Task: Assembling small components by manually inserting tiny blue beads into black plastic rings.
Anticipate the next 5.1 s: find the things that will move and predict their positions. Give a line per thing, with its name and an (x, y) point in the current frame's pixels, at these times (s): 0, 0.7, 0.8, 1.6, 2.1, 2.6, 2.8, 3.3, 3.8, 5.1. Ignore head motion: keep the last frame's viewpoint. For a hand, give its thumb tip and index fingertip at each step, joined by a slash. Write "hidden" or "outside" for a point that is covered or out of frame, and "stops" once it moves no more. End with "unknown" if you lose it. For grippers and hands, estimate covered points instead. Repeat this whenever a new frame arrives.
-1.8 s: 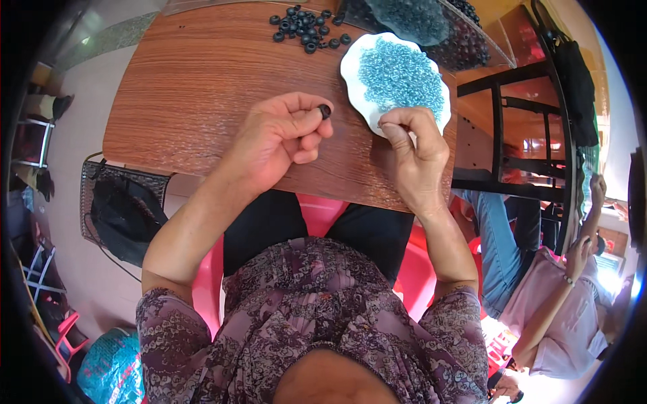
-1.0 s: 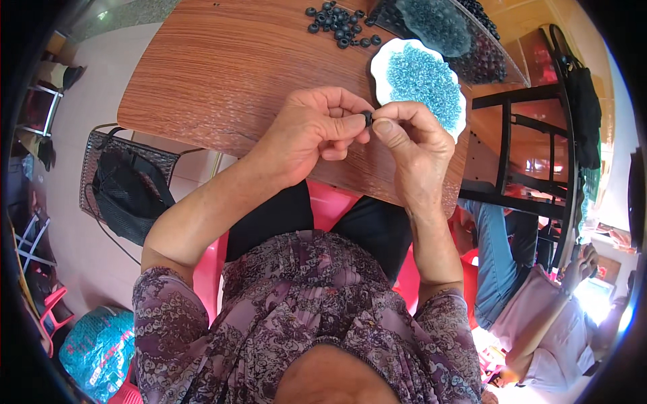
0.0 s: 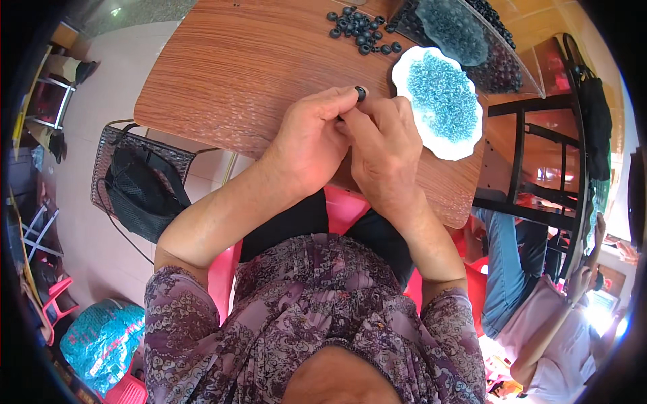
black plastic ring: (360, 94) (384, 107) (383, 107) (385, 120) (393, 129) (393, 137) (393, 142) (392, 149) (394, 158) (397, 158)
small black plastic plug: hidden hidden hidden (397, 131) (408, 131) (400, 141) (400, 146) (402, 153) (401, 161) hidden
left hand: (351, 90)/(362, 93) (369, 99)/(388, 102) (370, 100)/(389, 102) (378, 117)/(390, 114) (386, 126)/(397, 120) (392, 135)/(398, 131) (393, 143)/(397, 136) (391, 153)/(395, 143) (393, 160)/(397, 153) (396, 160)/(396, 121)
right hand: (355, 126)/(350, 110) (363, 135)/(367, 122) (364, 135)/(368, 123) (401, 140)/(407, 129) (411, 140)/(420, 127) (408, 151)/(413, 140) (404, 159)/(411, 145) (400, 166)/(400, 138) (403, 170)/(392, 145) (395, 176)/(393, 156)

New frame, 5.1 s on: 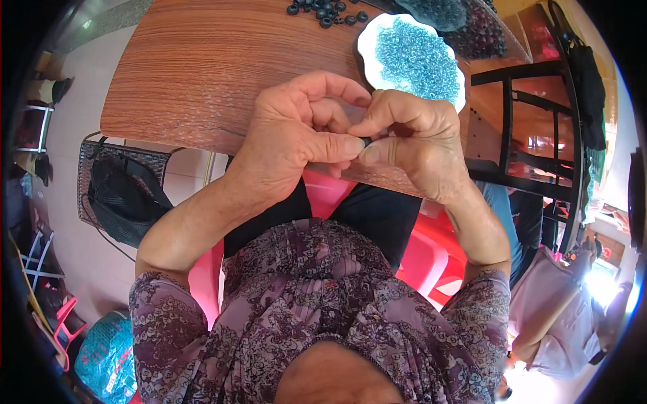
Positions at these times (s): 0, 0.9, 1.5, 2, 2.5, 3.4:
black plastic ring: (350, 20) (350, 20) (350, 20) (348, 25) (340, 65) (335, 85)
left hand: (362, 144)/(362, 102) outside (283, 18)/(286, 4) (321, 49)/(323, 39) (335, 60)/(340, 62) (329, 83)/(340, 82)
right hand: (365, 162)/(359, 140) (404, 63)/(398, 42) (366, 27)/(356, 14) (356, 30)/(356, 17) (351, 77)/(349, 55) (413, 101)/(408, 91)

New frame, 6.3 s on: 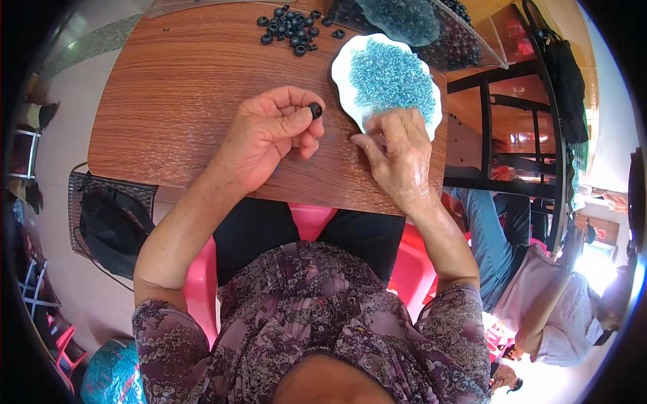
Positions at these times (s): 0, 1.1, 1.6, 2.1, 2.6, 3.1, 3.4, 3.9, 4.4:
black plastic ring: hidden (320, 102) (314, 98) (302, 87) (307, 100) (309, 100) (302, 101) (303, 95) (291, 89)
tiny bluish spring: hidden (331, 116) (325, 108) (325, 107) (326, 105) (316, 99) hidden hidden hidden
tiny bluish spring: hidden hidden hidden (322, 117) (303, 58) stops
right hand: (363, 136)/(376, 130) (338, 128)/(345, 118) (327, 127)/(330, 119) (348, 105)/(350, 99) (332, 112)/(341, 99) (322, 107)/(326, 95) (313, 114)/(315, 100) (317, 100)/(319, 90) (307, 106)/(299, 86)

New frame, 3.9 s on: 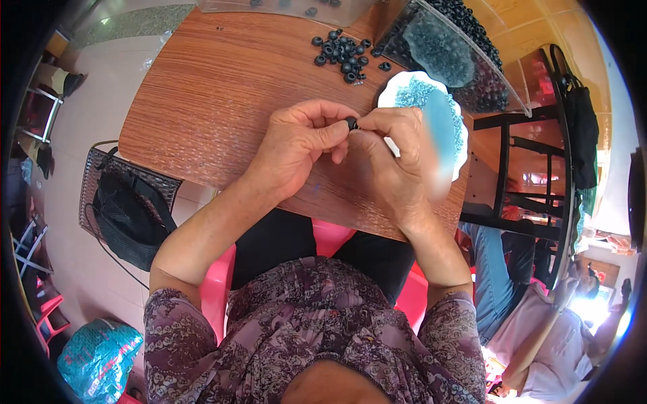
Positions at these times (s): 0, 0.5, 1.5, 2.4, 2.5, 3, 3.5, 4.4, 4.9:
black plastic ring: (351, 123) (341, 116) (333, 107) (360, 141) (359, 144) (366, 154) (363, 153) (367, 170) (356, 151)
small black plastic plug: hidden hidden hidden (370, 144) (370, 147) (377, 160) (373, 155) hidden hidden
left hand: (346, 123)/(353, 115) (334, 115)/(345, 109) (322, 105)/(336, 103) (354, 142)/(362, 129) (354, 145)/(361, 134) (366, 155)/(372, 146) (358, 150)/(365, 141) (364, 164)/(369, 163) (353, 148)/(361, 149)
right hand: (363, 131)/(369, 123) (354, 135)/(351, 115) (337, 67)/(340, 62) (378, 145)/(378, 132) (380, 146)/(379, 134) (386, 163)/(382, 134) (373, 161)/(371, 134) (370, 173)/(357, 155) (361, 161)/(352, 143)

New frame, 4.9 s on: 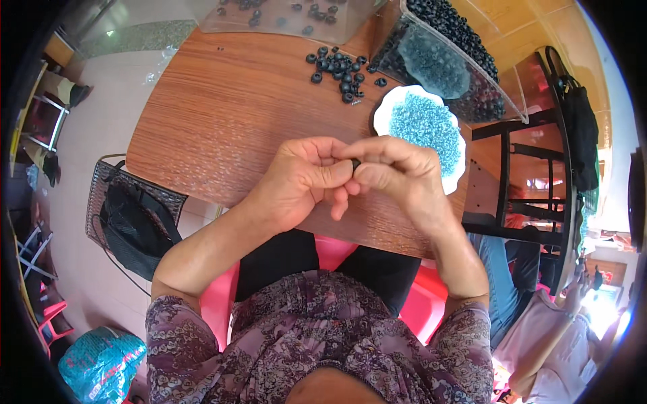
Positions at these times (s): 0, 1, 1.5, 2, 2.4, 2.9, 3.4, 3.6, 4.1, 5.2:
black plastic ring: (348, 98) (348, 98) (349, 107) (350, 118) (350, 127) (355, 142) (358, 150) (354, 134) (353, 144) (348, 157)
tiny bluish spring: (357, 102) (367, 105) (386, 120) (371, 126) (358, 132) hidden hidden hidden hidden hidden
left hand: (351, 162)/(360, 163) (330, 93)/(341, 80) (348, 108)/(349, 94) (333, 107)/(330, 97) (345, 122)/(352, 117) (350, 143)/(358, 127) (354, 148)/(361, 135) (350, 138)/(357, 125) (345, 144)/(353, 129) (345, 155)/(355, 151)
right hand: (359, 175)/(351, 157) (377, 107)/(382, 104) (391, 128)/(402, 124) (388, 144)/(395, 140) (366, 143)/(370, 135) (367, 149)/(370, 140) (367, 148)/(373, 138) (368, 137)/(372, 128) (365, 147)/(368, 136) (360, 154)/(365, 149)

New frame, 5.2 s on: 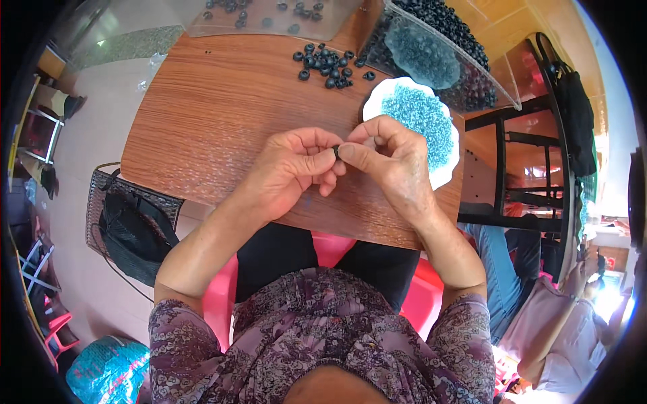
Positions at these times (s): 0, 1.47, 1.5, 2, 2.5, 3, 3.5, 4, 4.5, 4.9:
black plastic ring: (337, 153) (335, 138) (336, 140) (336, 143) (338, 144) (342, 150) (339, 157) (337, 156) (335, 135) hidden
left hand: (333, 151)/(343, 146) (328, 139)/(337, 133) (329, 140)/(337, 134) (333, 143)/(341, 137) (329, 145)/(340, 136) (336, 149)/(344, 142) (335, 155)/(340, 153) (336, 157)/(342, 153) (330, 124)/(332, 124) outside
right hand: (348, 149)/(353, 144) (357, 147)/(359, 133) (357, 148)/(359, 135) (350, 155)/(350, 140) (350, 152)/(352, 140) (355, 153)/(352, 144) (345, 169)/(325, 153) (331, 165)/(330, 161) (366, 120)/(361, 101) (346, 86)/(340, 74)

